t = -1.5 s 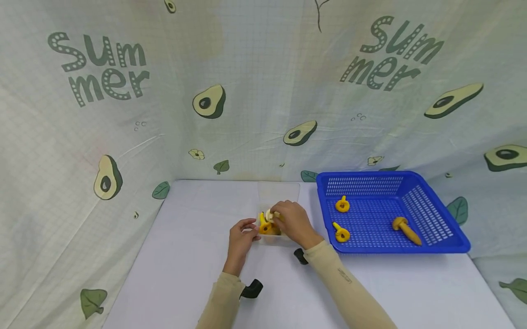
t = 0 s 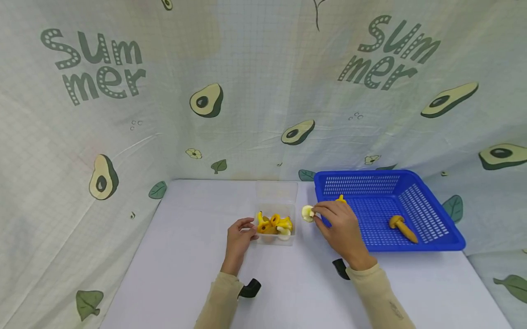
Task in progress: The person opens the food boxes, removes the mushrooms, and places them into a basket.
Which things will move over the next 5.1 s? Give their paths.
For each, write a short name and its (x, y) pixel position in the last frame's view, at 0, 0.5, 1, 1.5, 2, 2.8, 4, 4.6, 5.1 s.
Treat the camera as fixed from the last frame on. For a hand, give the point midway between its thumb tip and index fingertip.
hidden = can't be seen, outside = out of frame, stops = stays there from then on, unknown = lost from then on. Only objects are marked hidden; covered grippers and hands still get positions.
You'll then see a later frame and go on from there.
yellow mushroom with pale cap: (309, 213) (340, 210) (356, 212) (363, 228) stops
right hand: (316, 217) (349, 211) (367, 211) (352, 216) (316, 224) (277, 226) (263, 227) stops

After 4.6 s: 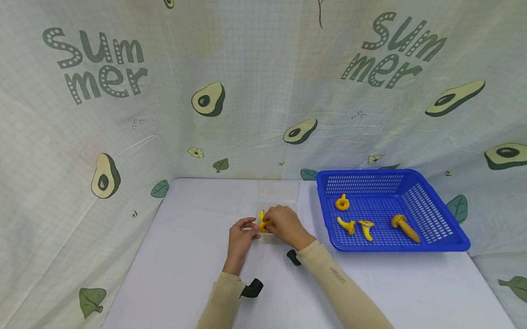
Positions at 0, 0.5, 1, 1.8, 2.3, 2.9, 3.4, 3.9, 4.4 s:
yellow chanterelle mushroom: (263, 221) (265, 219) (274, 215) (302, 211) (321, 206) (347, 203) (344, 211) stops
right hand: (266, 227) (268, 226) (279, 223) (311, 221) (330, 218) (357, 213) (358, 214) (318, 226) (290, 228)

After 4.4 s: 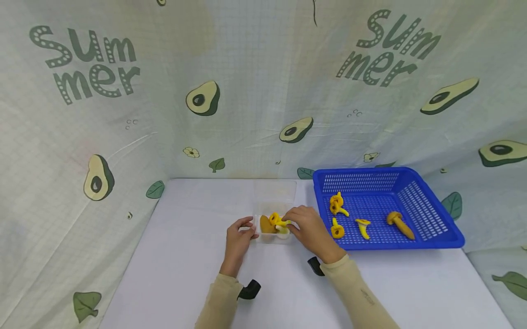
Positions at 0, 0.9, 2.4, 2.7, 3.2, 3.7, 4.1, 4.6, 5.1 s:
white-capped mushroom: (282, 231) hidden (287, 219) (300, 217) (328, 212) (345, 214) (353, 216) (356, 216) (361, 218)
right hand: (286, 227) (279, 231) (290, 218) (306, 216) (339, 212) (357, 212) (364, 213) (367, 213) (373, 212)

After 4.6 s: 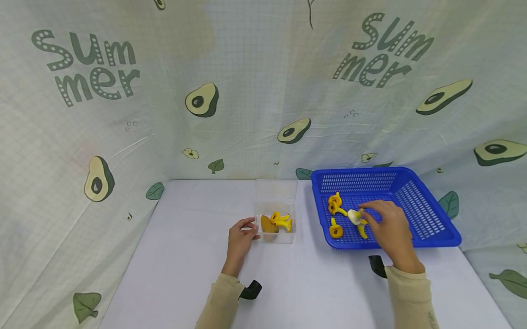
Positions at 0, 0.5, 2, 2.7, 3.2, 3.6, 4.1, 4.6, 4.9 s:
white-capped mushroom: (354, 216) (359, 217) (344, 223) stops
right hand: (365, 212) (371, 212) (290, 224) (277, 226) (277, 226) (276, 225) (276, 228) (275, 225) (278, 219)

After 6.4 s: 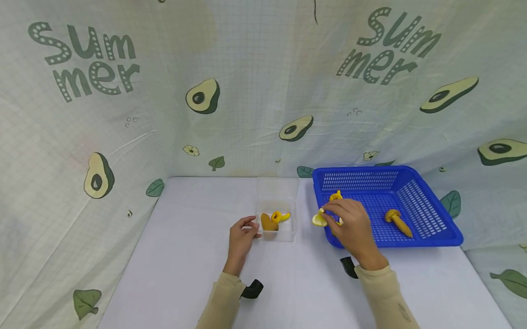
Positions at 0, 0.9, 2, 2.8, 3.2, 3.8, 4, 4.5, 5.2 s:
yellow mushroom with wide cream cap: (319, 218) (353, 217) hidden (353, 234) stops
right hand: (326, 215) (363, 213) (325, 221) (282, 218) (278, 219) stops

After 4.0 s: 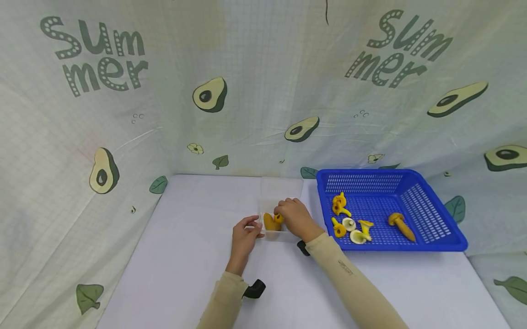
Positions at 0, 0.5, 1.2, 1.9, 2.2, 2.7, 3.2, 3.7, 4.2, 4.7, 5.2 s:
yellow chanterelle mushroom: (279, 218) (279, 218) (279, 219) (278, 219) (279, 217) (282, 210) (295, 209) (318, 207) (338, 204) (353, 208) hidden
right hand: (280, 218) (280, 218) (280, 218) (279, 219) (280, 216) (285, 210) (299, 211) (324, 210) (348, 209) (364, 209) (338, 218)

